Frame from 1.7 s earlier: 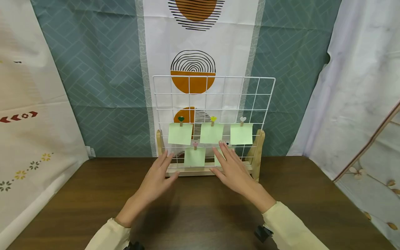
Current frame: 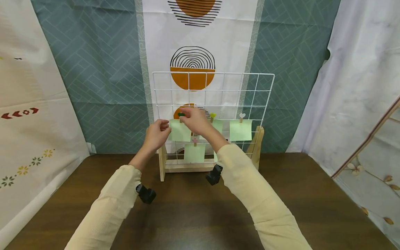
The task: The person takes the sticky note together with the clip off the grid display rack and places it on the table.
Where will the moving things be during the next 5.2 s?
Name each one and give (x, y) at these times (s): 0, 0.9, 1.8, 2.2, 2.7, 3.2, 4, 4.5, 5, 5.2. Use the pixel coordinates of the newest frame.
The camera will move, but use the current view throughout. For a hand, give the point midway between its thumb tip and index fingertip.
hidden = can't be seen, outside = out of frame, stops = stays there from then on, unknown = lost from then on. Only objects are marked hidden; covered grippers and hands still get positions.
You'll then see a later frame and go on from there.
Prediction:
light green sticky note: (180, 131) (181, 131) (181, 131) (180, 132) (176, 145) (165, 163) (149, 186) (144, 194) stops
green heart clip: (181, 117) (181, 117) (183, 113) (187, 113) (203, 128) (220, 142) (252, 173) (265, 182) (269, 183) (270, 183)
left hand: (167, 125) (168, 124) (168, 125) (167, 127) (161, 140) (150, 159) (136, 180) (132, 187) stops
right hand: (178, 113) (177, 114) (179, 109) (183, 111) (199, 126) (217, 140) (248, 170) (262, 180) (265, 181) (266, 181)

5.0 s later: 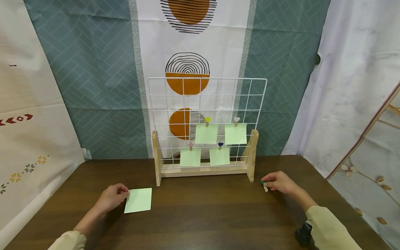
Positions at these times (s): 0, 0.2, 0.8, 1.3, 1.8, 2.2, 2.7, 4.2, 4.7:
left hand: (126, 194) (125, 193) (124, 193) (126, 183) (145, 168) (161, 157) (175, 143) (195, 130) (195, 130)
right hand: (261, 184) (262, 184) (264, 182) (262, 166) (247, 153) (234, 143) (219, 132) (204, 117) (204, 118)

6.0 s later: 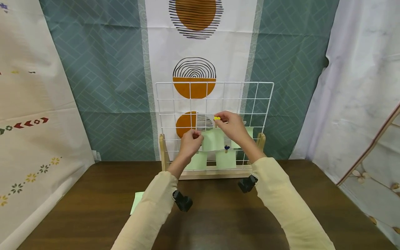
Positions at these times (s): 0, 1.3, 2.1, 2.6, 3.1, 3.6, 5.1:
light green sticky note: (213, 140) (201, 173) (183, 192) (176, 196) (171, 196) stops
yellow heart clip: (216, 122) (240, 149) (260, 169) (271, 179) (278, 186) (278, 190) (279, 191)
left hand: (200, 137) (187, 171) (170, 189) (163, 192) (160, 192) (159, 192) (158, 186)
right hand: (213, 119) (238, 147) (259, 165) (269, 177) (277, 184) (277, 188) (277, 181)

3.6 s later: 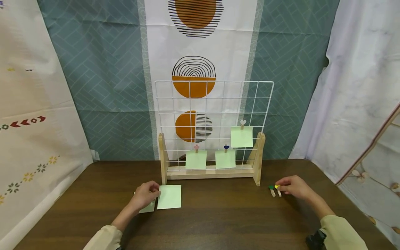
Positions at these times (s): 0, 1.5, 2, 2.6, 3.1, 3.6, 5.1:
left hand: (158, 192) (157, 185) (172, 173) (202, 152) (219, 142) (226, 141) (229, 138)
right hand: (276, 188) (276, 180) (275, 160) (263, 134) (251, 123) (243, 120) (240, 120)

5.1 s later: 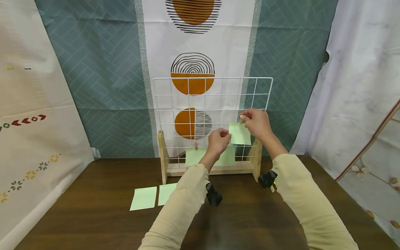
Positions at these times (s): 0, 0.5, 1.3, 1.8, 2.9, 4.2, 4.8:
light green sticky note: (240, 134) (233, 136) (219, 146) (214, 159) (198, 186) (194, 190) (193, 191)
white heart clip: (242, 120) (242, 120) (248, 136) (254, 150) (274, 175) (283, 187) (283, 187)
left hand: (228, 134) (221, 137) (208, 149) (201, 163) (186, 188) (182, 193) (180, 193)
right hand: (239, 116) (240, 118) (246, 134) (252, 147) (272, 172) (281, 183) (281, 182)

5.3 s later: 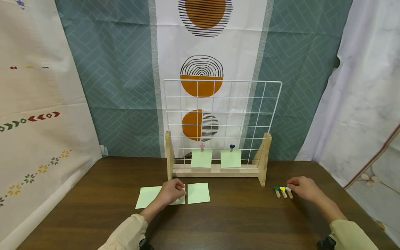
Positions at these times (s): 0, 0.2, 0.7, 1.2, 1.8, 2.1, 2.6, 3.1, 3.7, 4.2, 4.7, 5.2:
light green sticky note: (201, 158) (201, 158) (201, 158) (201, 158) (201, 158) (201, 158) (201, 158) (200, 159) (200, 159) (200, 160) (199, 161) (199, 166)
pink heart clip: (202, 147) (202, 147) (202, 147) (202, 147) (202, 147) (202, 147) (203, 147) (202, 147) (202, 146) (204, 143) (207, 146) (216, 152)
left hand: (182, 192) (181, 191) (183, 188) (186, 177) (189, 166) (188, 160) (191, 157) (192, 154) (192, 154) (192, 154) (189, 156) (187, 163)
right hand: (287, 185) (285, 183) (272, 174) (246, 166) (218, 156) (209, 150) (202, 145) (199, 143) (199, 144) (201, 141) (203, 144) (213, 150)

